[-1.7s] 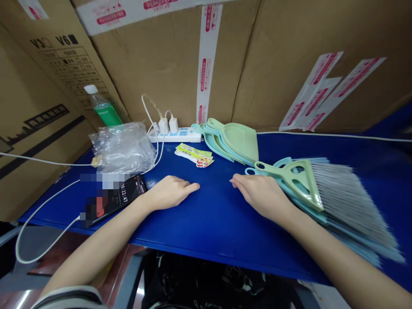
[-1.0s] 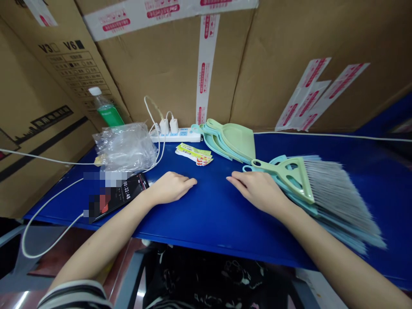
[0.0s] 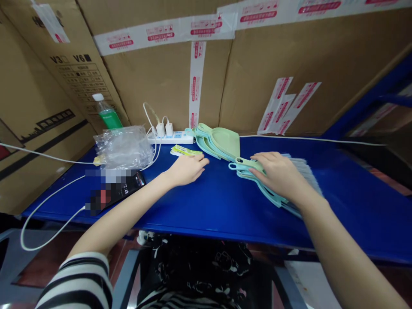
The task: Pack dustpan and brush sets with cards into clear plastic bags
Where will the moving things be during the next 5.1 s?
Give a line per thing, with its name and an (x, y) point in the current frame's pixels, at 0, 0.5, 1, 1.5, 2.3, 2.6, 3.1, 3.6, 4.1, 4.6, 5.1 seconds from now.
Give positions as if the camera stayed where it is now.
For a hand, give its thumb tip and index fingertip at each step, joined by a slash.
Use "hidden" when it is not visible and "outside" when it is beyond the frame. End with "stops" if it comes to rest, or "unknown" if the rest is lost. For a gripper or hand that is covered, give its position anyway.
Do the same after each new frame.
light green dustpan: (223, 141) (226, 140) (226, 134) (200, 190) (200, 200) (202, 197) stops
green brush with grey bristles: (283, 172) (290, 174) (290, 171) (245, 168) (204, 197) (205, 195) (203, 193) stops
teal brush with blue bristles: hidden hidden hidden (254, 166) (254, 166) (254, 166) (254, 166) (254, 166) (254, 166) (259, 166) (272, 164)
left hand: (202, 168)/(204, 165) (217, 148)/(220, 152) (216, 147)/(218, 151) (191, 210)/(196, 211) (177, 175)/(177, 181) (181, 176)/(183, 184) (180, 184)/(186, 186) (182, 186)/(187, 186) (182, 186)/(186, 188) stops
right hand: (249, 166)/(246, 161) (251, 165)/(247, 167) (256, 162)/(249, 162) (217, 169)/(208, 166) (194, 189)/(187, 179) (199, 197)/(190, 180) (198, 199)/(186, 178) (199, 200)/(188, 181) (197, 202)/(187, 179) (226, 171)/(219, 168) (247, 160)/(233, 155)

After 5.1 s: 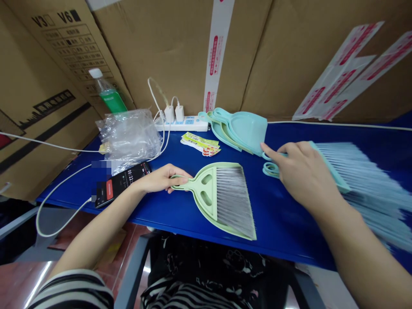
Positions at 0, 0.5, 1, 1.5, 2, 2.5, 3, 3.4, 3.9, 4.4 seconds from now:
teal brush with blue bristles: (325, 163) (331, 172) (333, 173) (325, 175) stops
yellow and white product card: (201, 142) (201, 142) (201, 142) (201, 142) (200, 143) (202, 143) (215, 156) (227, 178) (230, 198) (230, 197)
left hand: (192, 184)/(196, 186) (191, 183)/(193, 185) (189, 185)/(192, 187) (186, 184)/(188, 190) stops
right hand: (282, 155)/(260, 147) (269, 160)/(267, 152) (261, 159)/(264, 152) (222, 153)/(212, 151) (215, 152)/(210, 156) (213, 150)/(213, 153) (222, 166)/(223, 172) (229, 198)/(232, 203) (225, 218)/(212, 172) (221, 214)/(216, 168)

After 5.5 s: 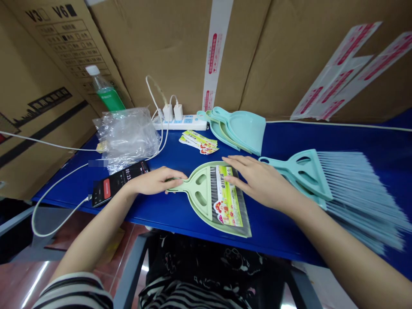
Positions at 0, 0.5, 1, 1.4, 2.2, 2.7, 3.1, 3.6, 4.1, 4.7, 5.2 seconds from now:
light green dustpan: (214, 197) (213, 202) (211, 202) (209, 199) (209, 199) (209, 199) (206, 198) (205, 201) (232, 178) (239, 182) (225, 182)
green brush with grey bristles: (211, 194) (211, 196) (209, 196) (205, 194) (205, 194) (205, 194) (201, 195) (201, 195) (228, 173) (232, 177) (221, 177)
yellow and white product card: (227, 197) (227, 202) (225, 202) (223, 200) (223, 200) (223, 200) (218, 200) (217, 202) (246, 180) (250, 182) (238, 182)
clear plastic bag: hidden (130, 138) (130, 138) (126, 137) (131, 140) (137, 143) (145, 149) (147, 155) (148, 156) (172, 168) (175, 168)
left hand: (184, 183)/(188, 190) (185, 182)/(191, 187) (185, 179)/(187, 186) (154, 153)/(156, 136) (153, 153)/(160, 154) (166, 161)/(166, 158) (177, 173)/(170, 175) (177, 173)/(169, 181) (178, 172)/(170, 182) (185, 197)/(174, 206) (190, 205)/(203, 207)
right hand: (223, 175)/(218, 161) (226, 164)/(216, 166) (226, 164)/(219, 171) (229, 161)/(220, 170) (225, 180)/(217, 161) (223, 181)/(217, 166) (225, 178)/(222, 157) (217, 190)/(225, 157) (245, 169)/(247, 153) (248, 172)/(247, 153) (239, 170)/(237, 156)

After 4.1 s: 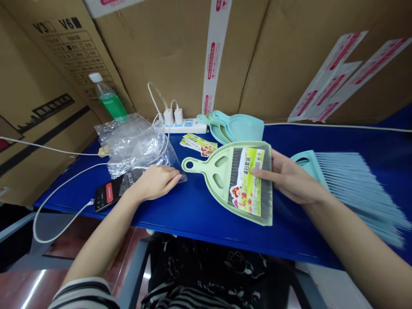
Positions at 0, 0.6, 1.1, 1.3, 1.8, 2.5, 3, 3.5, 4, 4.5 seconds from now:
light green dustpan: (235, 179) (241, 183) (228, 183) (229, 183) (233, 183) (232, 181) (229, 181) (227, 181) (225, 181) (221, 182)
green brush with grey bristles: (230, 175) (234, 179) (224, 179) (225, 179) (228, 179) (228, 177) (226, 176) (223, 177) (222, 176) (217, 178)
yellow and white product card: (248, 181) (252, 183) (240, 183) (241, 183) (245, 183) (245, 181) (242, 181) (240, 181) (238, 181) (233, 183)
clear plastic bag: (151, 160) (175, 170) (179, 171) (180, 178) (178, 181) (182, 175) (187, 174) (197, 171) (195, 174) (193, 180)
left hand: (180, 175)/(172, 185) (188, 199)/(177, 209) (193, 207)/(206, 209) (174, 169)/(183, 168) (157, 160)/(155, 161) (157, 159)/(162, 155) (177, 169)/(185, 160) (188, 183)/(200, 172) (165, 162)/(172, 156) (173, 167)/(178, 164)
right hand: (247, 171)/(248, 155) (249, 174)/(247, 155) (241, 172)/(238, 158) (241, 171)/(238, 157) (243, 176)/(240, 159) (244, 176)/(243, 157) (243, 170)/(243, 156) (240, 171)/(240, 157) (240, 171)/(239, 159) (233, 177)/(232, 158)

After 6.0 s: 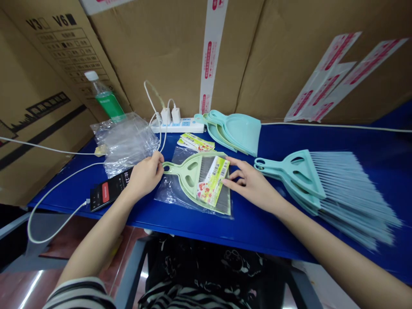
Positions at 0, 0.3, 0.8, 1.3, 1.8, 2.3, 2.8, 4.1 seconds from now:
light green dustpan: (202, 180) (203, 179) (203, 180) (203, 180) (203, 180) (195, 179) (190, 178) (211, 179)
green brush with grey bristles: (199, 177) (200, 176) (199, 176) (200, 176) (199, 176) (191, 175) (187, 175) (211, 173)
yellow and white product card: (214, 180) (214, 179) (213, 180) (217, 180) (217, 181) (207, 180) (202, 180) (211, 191)
clear plastic bag: (195, 181) (196, 180) (196, 180) (197, 180) (196, 181) (197, 182) (197, 182) (213, 194)
left hand: (158, 166)/(162, 165) (159, 165)/(162, 164) (159, 165)/(163, 164) (159, 165)/(163, 164) (159, 165)/(163, 163) (151, 162)/(155, 160) (154, 160)/(160, 161) (177, 181)/(190, 184)
right hand: (221, 180)/(218, 159) (219, 180)/(225, 155) (219, 183)/(213, 167) (221, 183)/(212, 166) (222, 179)/(218, 162) (222, 181)/(215, 170) (223, 181)/(215, 166) (235, 201)/(221, 166)

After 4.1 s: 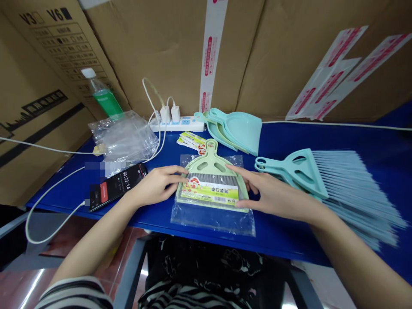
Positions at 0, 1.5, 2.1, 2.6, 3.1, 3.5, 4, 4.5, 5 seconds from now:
light green dustpan: (211, 179) (213, 175) (214, 174) (213, 172) (212, 172) (210, 170) stops
green brush with grey bristles: (211, 173) (213, 169) (214, 169) (213, 168) (212, 168) (210, 165) stops
yellow and white product card: (210, 191) (213, 188) (213, 186) (212, 184) (211, 185) (210, 183) (210, 181) stops
clear plastic bag: (212, 194) (214, 184) (214, 180) (213, 177) (212, 176) (210, 174) (210, 172) stops
left hand: (177, 181)/(190, 184) (181, 201)/(190, 206) (189, 194)/(189, 200) (191, 190)/(189, 195) (191, 185)/(194, 186) (188, 181)/(194, 182) (183, 177)/(190, 177) (180, 175)/(189, 175) (191, 183)/(206, 179)
right hand: (235, 201)/(221, 165) (251, 230)/(244, 208) (239, 208)/(243, 207) (232, 194)/(233, 200) (230, 189)/(227, 189) (237, 185)/(224, 182) (238, 179)/(224, 179) (233, 179)/(211, 182) (231, 180)/(211, 182)

